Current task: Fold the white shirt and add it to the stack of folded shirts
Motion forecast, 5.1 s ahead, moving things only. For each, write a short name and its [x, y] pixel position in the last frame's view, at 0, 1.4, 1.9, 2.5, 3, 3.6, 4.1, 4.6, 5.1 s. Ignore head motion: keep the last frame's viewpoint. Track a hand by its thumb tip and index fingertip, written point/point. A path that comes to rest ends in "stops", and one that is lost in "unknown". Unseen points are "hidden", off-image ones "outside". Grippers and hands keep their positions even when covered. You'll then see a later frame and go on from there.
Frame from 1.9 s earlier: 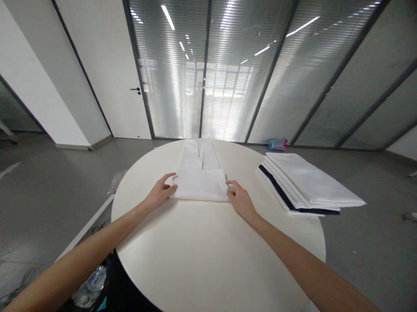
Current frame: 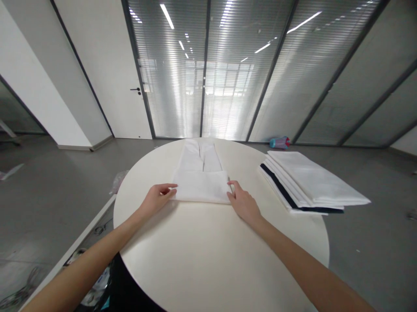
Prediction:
white shirt: [202, 177] [202, 175] [203, 179] [207, 198] [208, 202] [207, 198] [208, 203] stops
left hand: [177, 190]/[178, 187] [195, 188]/[195, 178] [205, 194]/[203, 179] [206, 167]/[204, 162] [208, 162]/[206, 158] [197, 142]/[195, 142] [188, 167]/[183, 162] [195, 170]/[195, 161] [195, 178]/[197, 167]
right hand: [230, 193]/[228, 186] [206, 188]/[206, 176] [204, 193]/[206, 180] [213, 171]/[208, 167] [216, 157]/[220, 155] [217, 150]/[220, 147] [227, 172]/[227, 171] [221, 180]/[222, 178] [223, 182]/[224, 182]

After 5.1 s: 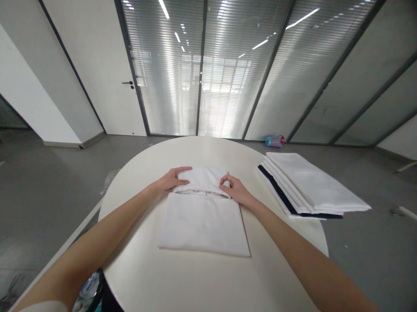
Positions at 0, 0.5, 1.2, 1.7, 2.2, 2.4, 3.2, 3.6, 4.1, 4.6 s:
white shirt: [204, 211] [204, 211] [203, 211] [203, 213] [205, 220] stops
left hand: [190, 182]/[192, 169] [189, 176]/[188, 164] [167, 216]/[169, 198] [165, 240]/[170, 217] [162, 243]/[169, 229] [163, 238]/[170, 229] [195, 225]/[203, 207] [195, 206]/[204, 196] [196, 194]/[200, 190] [198, 197]/[199, 194]
right hand: [220, 186]/[220, 186] [219, 189]/[220, 187] [236, 212]/[252, 226] [241, 241]/[244, 252] [237, 256]/[253, 271] [240, 248]/[253, 271] [211, 248]/[208, 217] [225, 205]/[217, 199] [219, 197]/[215, 194] [210, 197]/[214, 198]

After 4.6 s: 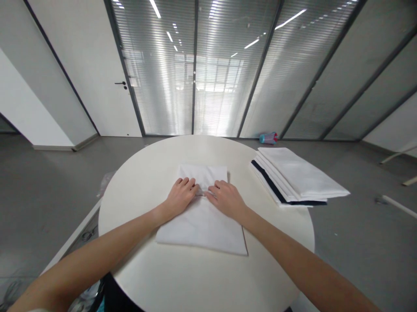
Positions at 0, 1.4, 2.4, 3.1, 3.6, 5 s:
white shirt: [203, 210] [201, 210] [199, 205] [198, 198] [201, 197] [204, 198]
left hand: [195, 191]/[196, 189] [189, 171]/[182, 165] [179, 190]/[187, 184] [180, 182]/[188, 178] [180, 180]/[185, 179] [193, 189]/[187, 174]
right hand: [206, 191]/[211, 192] [217, 173]/[225, 170] [225, 195]/[215, 185] [224, 186]/[212, 179] [225, 185]/[215, 181] [213, 189]/[214, 178]

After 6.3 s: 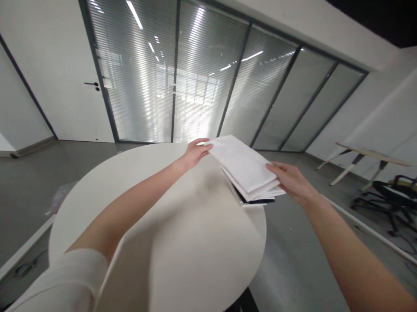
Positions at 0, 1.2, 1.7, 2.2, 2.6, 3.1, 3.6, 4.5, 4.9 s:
white shirt: [242, 163] [256, 172] [241, 164] [222, 153] stops
stack of folded white and navy shirts: [251, 192] [254, 186] [239, 176] [221, 163] stops
left hand: [212, 147]/[207, 140] [253, 170]/[237, 158] unknown
right hand: [262, 166]/[258, 167] [279, 181]/[271, 183] [258, 175]/[255, 179] [237, 161]/[237, 163] [205, 188]/[200, 179] [186, 232]/[176, 206] [184, 233]/[176, 208] unknown

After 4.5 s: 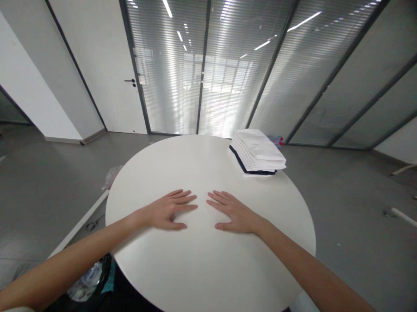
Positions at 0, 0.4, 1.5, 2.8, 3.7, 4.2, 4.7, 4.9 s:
white shirt: [259, 146] [259, 146] hidden [235, 148] [165, 151] [199, 137] [224, 181] [225, 182]
stack of folded white and navy shirts: [257, 158] [257, 158] hidden [236, 160] [164, 167] [165, 151] stops

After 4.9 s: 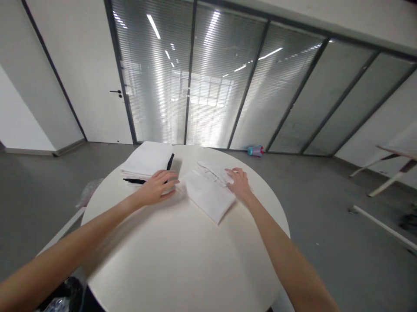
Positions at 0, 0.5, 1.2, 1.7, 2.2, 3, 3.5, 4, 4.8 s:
white shirt: [210, 190] [210, 192] [174, 230] [173, 226] [164, 228] [180, 236] [180, 233] stops
left hand: [173, 189]/[180, 183] [207, 202]/[212, 199] [141, 281]/[156, 260] [164, 226]/[175, 219] [142, 181]/[149, 176] [183, 215]/[188, 209] [193, 203]/[194, 206] unknown
right hand: [231, 183]/[227, 171] [228, 186]/[225, 183] [214, 193]/[210, 194] [249, 177]/[249, 171] [202, 209]/[194, 204] [268, 248]/[262, 248] [216, 203]/[217, 203] [203, 209]/[203, 205] [259, 181]/[255, 176]

